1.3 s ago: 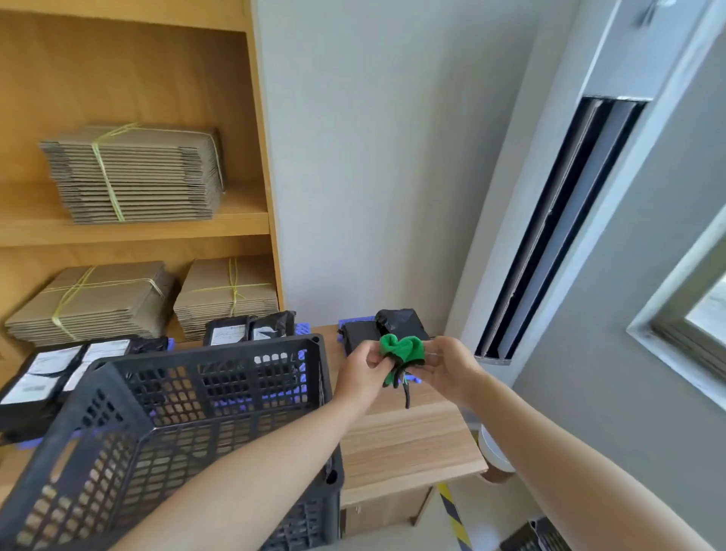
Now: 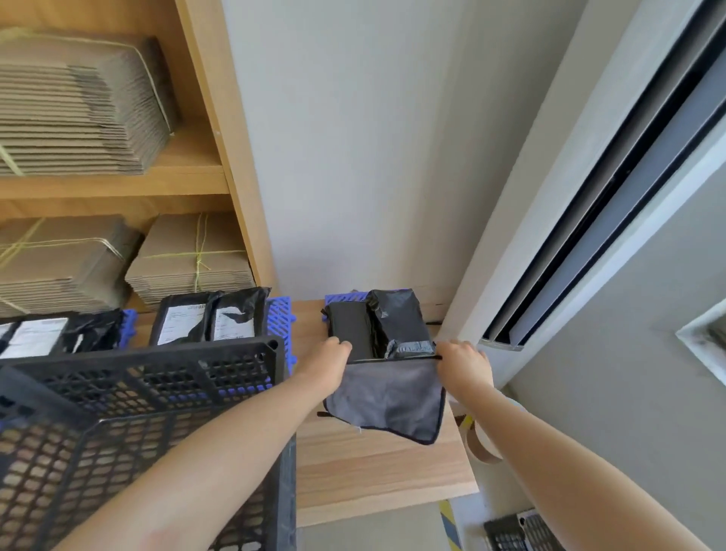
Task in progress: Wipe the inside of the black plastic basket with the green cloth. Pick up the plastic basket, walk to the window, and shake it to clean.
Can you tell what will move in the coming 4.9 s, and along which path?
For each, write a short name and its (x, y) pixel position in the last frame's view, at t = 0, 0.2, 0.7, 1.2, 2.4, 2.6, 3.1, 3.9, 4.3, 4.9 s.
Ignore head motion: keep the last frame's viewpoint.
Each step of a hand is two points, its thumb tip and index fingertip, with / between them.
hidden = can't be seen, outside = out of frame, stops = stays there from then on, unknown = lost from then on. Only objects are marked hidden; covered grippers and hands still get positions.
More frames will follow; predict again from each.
green and gray cloth: (387, 396) (388, 368) (392, 450) (392, 447) (399, 435) stops
black plastic basket: (142, 471) (142, 471) (142, 471) (142, 471) (180, 456) (182, 466) (176, 468) (190, 468) (274, 470) (488, 534)
left hand: (324, 364)/(338, 360) (327, 364)/(342, 358) (351, 499)/(359, 478) (387, 478)/(374, 425) (139, 348)/(130, 321) (64, 367)/(55, 346) outside outside (105, 368)/(99, 423) (425, 405)/(401, 461)
right hand: (454, 360)/(442, 356) (452, 348)/(437, 343) (454, 481)/(438, 472) (418, 463)/(411, 412) (285, 327)/(307, 344) (273, 351)/(289, 378) (272, 385)/(263, 428) (298, 382)/(283, 432) (415, 430)/(405, 481) outside

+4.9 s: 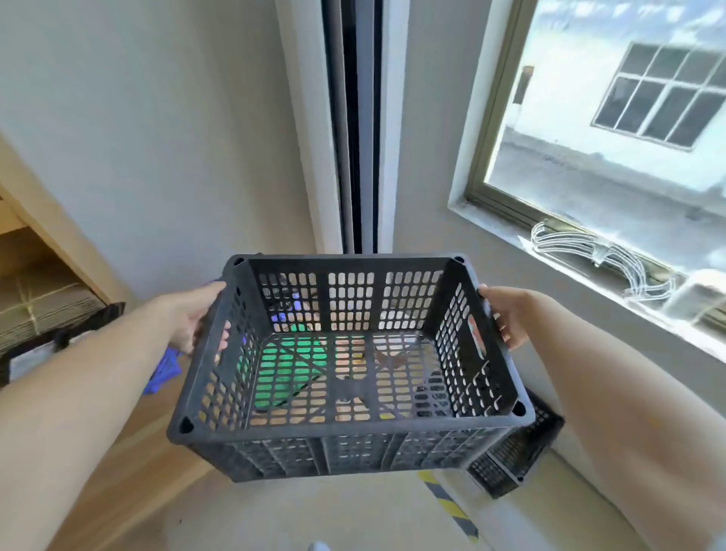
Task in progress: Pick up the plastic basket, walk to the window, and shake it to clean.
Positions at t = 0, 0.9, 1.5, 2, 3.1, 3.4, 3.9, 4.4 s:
black plastic basket: (349, 373) (479, 348) (485, 383) (490, 394) (491, 401) (493, 401) (479, 382) (484, 392)
left hand: (232, 286)/(231, 328) (450, 241)/(437, 255) (466, 290)/(455, 310) (471, 307)/(462, 323) (474, 312)/(465, 330) (474, 313)/(466, 330) (460, 301)/(453, 317) (461, 309)/(454, 325)
right hand: (473, 292)/(478, 325) (616, 332)/(592, 351) (598, 377)/(587, 400) (598, 397)/(590, 422) (603, 409)/(591, 431) (602, 411)/(584, 424) (583, 384)/(565, 398) (590, 395)/(571, 405)

